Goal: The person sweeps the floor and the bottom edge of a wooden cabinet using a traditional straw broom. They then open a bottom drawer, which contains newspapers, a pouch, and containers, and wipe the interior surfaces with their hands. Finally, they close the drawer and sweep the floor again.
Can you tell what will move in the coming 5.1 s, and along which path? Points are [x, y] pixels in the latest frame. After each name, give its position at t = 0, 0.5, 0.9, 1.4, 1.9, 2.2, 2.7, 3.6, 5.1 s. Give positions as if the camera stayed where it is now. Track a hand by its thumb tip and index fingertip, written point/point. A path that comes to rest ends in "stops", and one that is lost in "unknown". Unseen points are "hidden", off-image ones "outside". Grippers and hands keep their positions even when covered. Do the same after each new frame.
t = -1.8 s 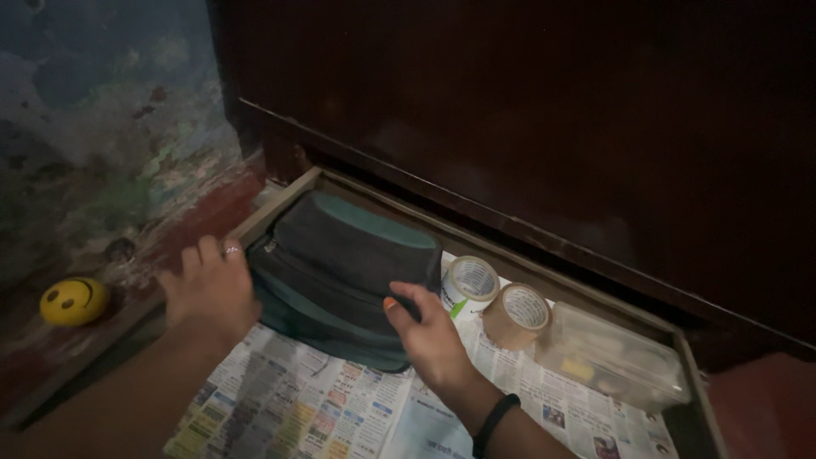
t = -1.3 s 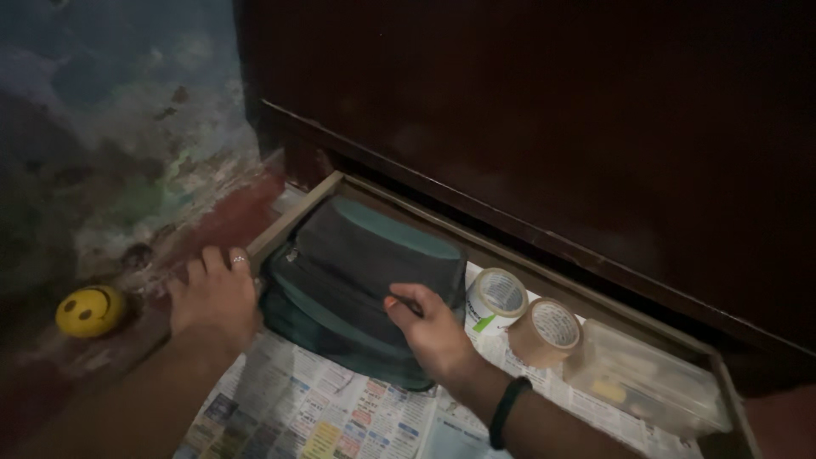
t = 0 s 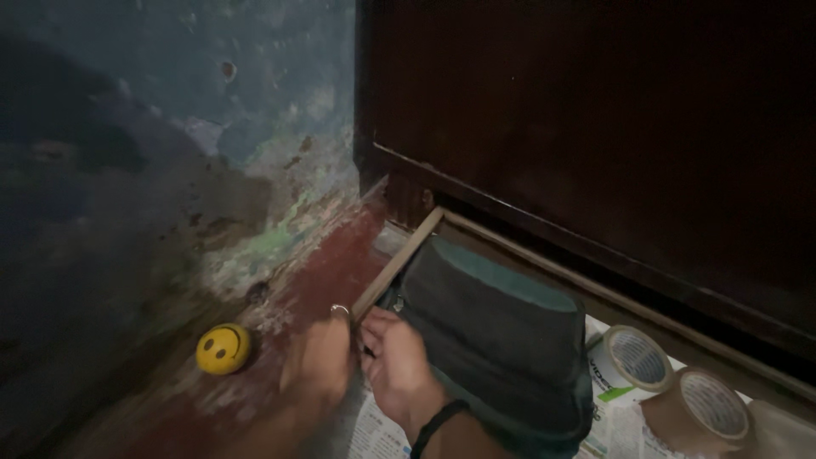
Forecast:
wooden drawer lined with newspaper: [535, 402] [537, 382] [541, 382] [543, 416] [543, 416] [543, 416] [543, 416] outside outside
left hand: [337, 341]/[337, 331] [351, 296]/[351, 279] [349, 302]/[348, 290] [389, 281]/[388, 251] [529, 311]/[517, 264] [667, 340]/[635, 282] outside outside outside
right hand: [370, 319]/[365, 312] [378, 305]/[367, 281] [377, 297]/[370, 270] [409, 282]/[389, 260] [539, 319]/[510, 285] [692, 345]/[641, 304] outside outside outside

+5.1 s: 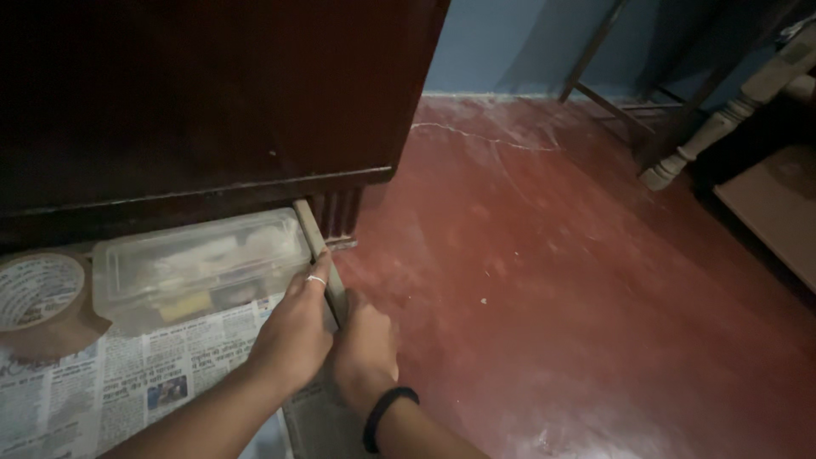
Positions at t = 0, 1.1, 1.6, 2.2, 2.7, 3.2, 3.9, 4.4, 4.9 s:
wooden drawer lined with newspaper: [166, 370] [178, 335] [140, 341] outside outside outside outside outside outside
left hand: [312, 331]/[322, 247] [318, 272]/[297, 228] [255, 268]/[252, 232] outside outside outside unknown
right hand: [347, 318]/[344, 300] [341, 281]/[341, 272] [313, 269]/[324, 226] outside outside unknown

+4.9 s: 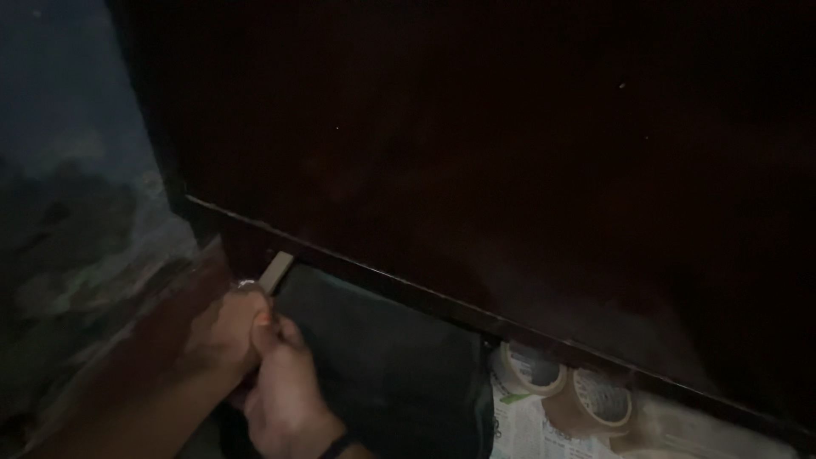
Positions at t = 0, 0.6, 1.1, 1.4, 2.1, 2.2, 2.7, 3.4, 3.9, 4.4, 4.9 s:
wooden drawer lined with newspaper: [459, 414] [469, 406] [461, 434] [461, 434] [461, 434] [461, 434] [461, 434] outside [554, 453] [545, 450] [424, 424]
left hand: [283, 315]/[263, 315] [285, 308]/[260, 307] [344, 296]/[312, 301] [390, 320]/[360, 324] [662, 419]/[599, 389] [706, 431]/[636, 398] outside/[760, 425] outside outside outside outside
right hand: [270, 314]/[246, 315] [279, 305]/[264, 305] [367, 325]/[349, 305] [435, 365]/[408, 341] [723, 436]/[680, 402] [751, 435]/[707, 404] outside outside outside outside outside

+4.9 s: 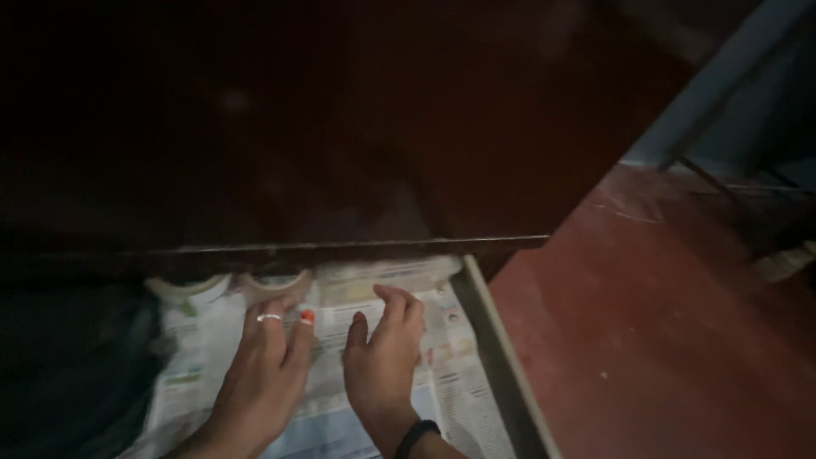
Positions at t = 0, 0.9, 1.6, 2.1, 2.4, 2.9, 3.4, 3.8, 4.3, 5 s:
wooden drawer lined with newspaper: [242, 389] [242, 389] [242, 389] outside outside outside outside outside outside outside
left hand: [303, 320]/[288, 311] [182, 355]/[107, 290] outside outside outside outside outside outside outside outside
right hand: [361, 317]/[380, 289] [206, 361]/[216, 331] outside outside outside outside outside outside outside outside

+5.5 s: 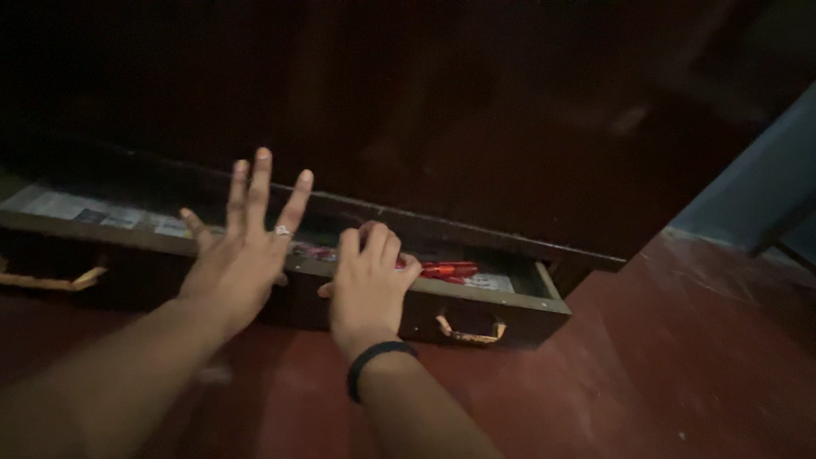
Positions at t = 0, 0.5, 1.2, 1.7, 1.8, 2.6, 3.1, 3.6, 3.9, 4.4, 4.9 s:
wooden drawer lined with newspaper: [281, 274] [317, 209] [308, 206] [318, 201] stops
left hand: [269, 270]/[308, 173] [315, 196]/[340, 124] [272, 191]/[331, 137] [258, 249]/[269, 150] [246, 242]/[266, 145] [158, 83]/outside [167, 74]/outside [140, 70]/outside [115, 79]/outside outside outside
right hand: [323, 289]/[349, 242] [358, 209]/[374, 169] [342, 212]/[367, 181] [310, 225]/[335, 185] [304, 214]/[332, 171] [215, 118]/[254, 29] [203, 132]/[247, 51] [168, 37]/[179, 26] [125, 63]/[128, 63] outside outside

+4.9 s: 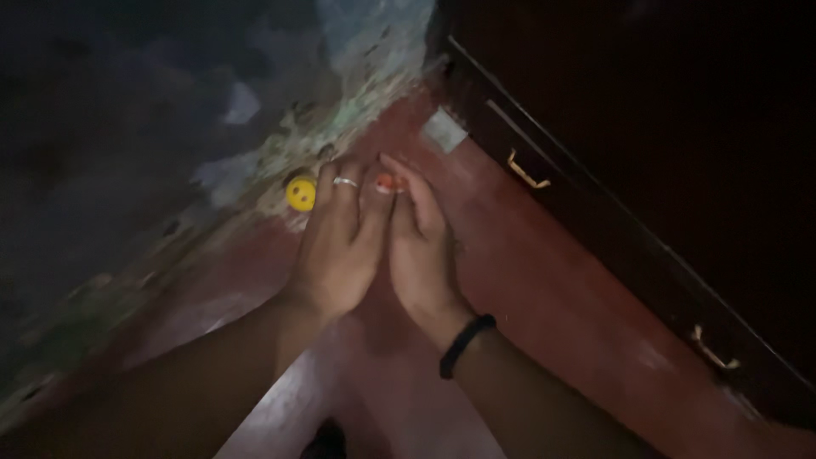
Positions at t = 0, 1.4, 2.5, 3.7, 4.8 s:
left hand: [380, 186]/[374, 163] outside outside unknown
right hand: [400, 184]/[382, 158] outside outside outside outside

